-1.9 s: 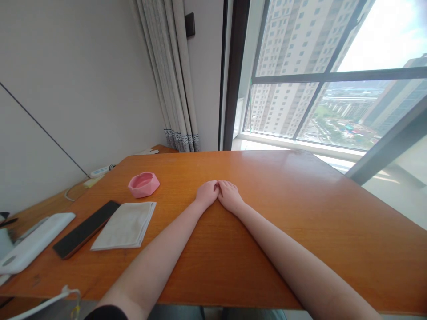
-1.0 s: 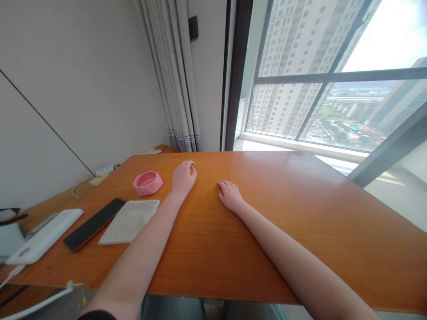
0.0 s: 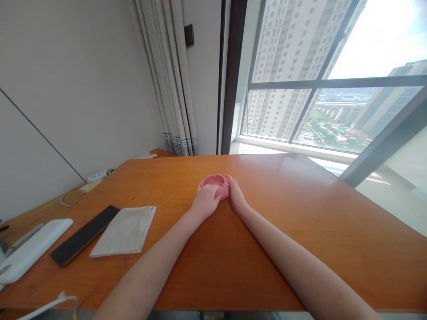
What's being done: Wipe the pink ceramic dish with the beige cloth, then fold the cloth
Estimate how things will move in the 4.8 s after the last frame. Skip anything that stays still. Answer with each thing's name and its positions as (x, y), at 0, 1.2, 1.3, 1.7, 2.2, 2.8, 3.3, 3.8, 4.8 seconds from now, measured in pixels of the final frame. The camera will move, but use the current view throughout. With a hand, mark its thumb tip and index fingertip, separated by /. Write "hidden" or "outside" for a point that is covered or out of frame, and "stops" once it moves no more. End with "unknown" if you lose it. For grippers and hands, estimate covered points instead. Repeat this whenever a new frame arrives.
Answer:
pink ceramic dish: (216, 186) (217, 194) (216, 194) (227, 203) (227, 203) (214, 189) (210, 186) (211, 184) (213, 181)
beige cloth: (125, 230) (137, 234) (141, 236) (203, 197) (223, 187) (219, 194) (218, 193) (220, 190) (217, 193)
left hand: (221, 195)/(220, 193) (130, 225)/(121, 227) (139, 226)/(133, 230) (192, 180)/(199, 184) (210, 178)/(211, 179) (211, 190)/(209, 183) (208, 191)/(203, 182) (213, 191)/(205, 184) (211, 192)/(207, 181)
right hand: (229, 179)/(223, 175) (227, 186)/(220, 185) (228, 185)/(221, 184) (227, 173)/(214, 181) (226, 181)/(224, 175) (214, 206)/(216, 199) (214, 203)/(215, 201) (216, 198)/(216, 199) (217, 198)/(215, 197)

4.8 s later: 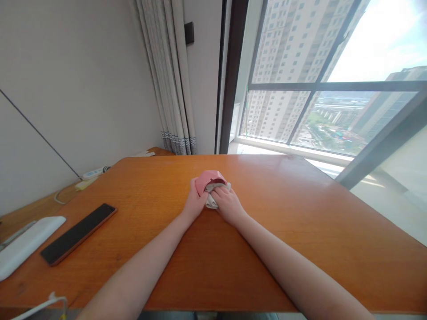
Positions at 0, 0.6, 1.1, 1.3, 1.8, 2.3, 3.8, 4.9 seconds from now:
left hand: (207, 192)/(203, 181) (204, 187)/(198, 175) (203, 185)/(198, 176) (202, 185)/(200, 178) (204, 189)/(201, 181) (202, 191)/(203, 181) (205, 186)/(196, 175) (209, 189)/(198, 174)

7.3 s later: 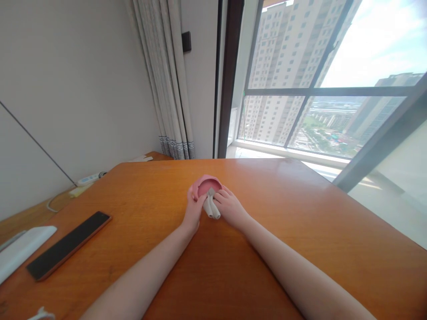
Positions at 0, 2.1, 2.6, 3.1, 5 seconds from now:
pink ceramic dish: (207, 188) (208, 199) (214, 197) (207, 191) (209, 199)
beige cloth: (211, 205) (222, 196) (227, 191) hidden (222, 191)
left hand: (205, 196)/(198, 186) (205, 190)/(210, 186) (206, 189)/(213, 184) (206, 191)/(208, 183) (202, 187)/(210, 183)
right hand: (213, 204)/(213, 206) (216, 204)/(220, 182) (220, 196)/(224, 180) unknown

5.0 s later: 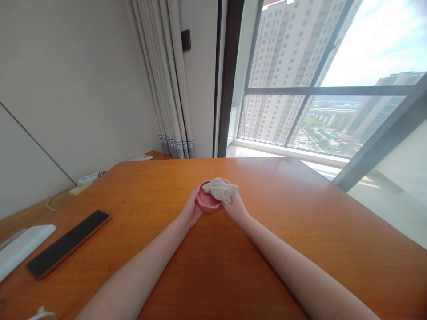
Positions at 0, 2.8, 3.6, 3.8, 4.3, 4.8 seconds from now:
pink ceramic dish: (208, 198) (213, 204) (208, 199) (202, 191) (212, 201) (209, 194)
beige cloth: (222, 190) (222, 192) (215, 195) (213, 196) (229, 184) (228, 186)

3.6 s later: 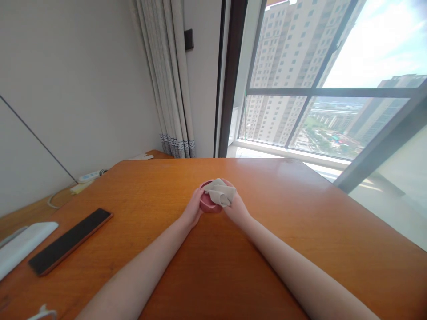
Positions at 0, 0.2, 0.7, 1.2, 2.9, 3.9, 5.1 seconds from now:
pink ceramic dish: (209, 199) (203, 191) (214, 200) (211, 194) (210, 196) (211, 198) (205, 191)
beige cloth: (216, 195) (215, 196) (230, 185) (230, 186) (230, 186) (229, 184) (225, 188)
left hand: (205, 188)/(210, 182) (203, 186)/(208, 181) (207, 190)/(214, 186) (204, 188)/(208, 183) (200, 186)/(207, 184) (204, 187)/(209, 186) (200, 186)/(200, 184)

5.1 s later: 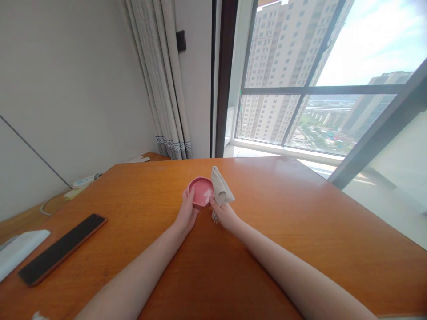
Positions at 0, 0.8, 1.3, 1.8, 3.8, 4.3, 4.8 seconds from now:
pink ceramic dish: (201, 192) (203, 191) (202, 190) (200, 192) (209, 197) (207, 192) (193, 190)
beige cloth: (221, 188) (222, 201) (221, 198) (219, 202) (226, 203) (220, 205) (206, 217)
left hand: (195, 188)/(196, 185) (192, 188)/(195, 183) (194, 188)/(195, 185) (189, 188)/(193, 186) (203, 193)/(203, 192) (197, 189)/(198, 187) (183, 187)/(186, 185)
right hand: (210, 196)/(208, 195) (217, 188)/(211, 185) (218, 188)/(212, 186) (215, 190)/(209, 190) (221, 186)/(216, 189) (219, 187)/(212, 187) (207, 202)/(202, 205)

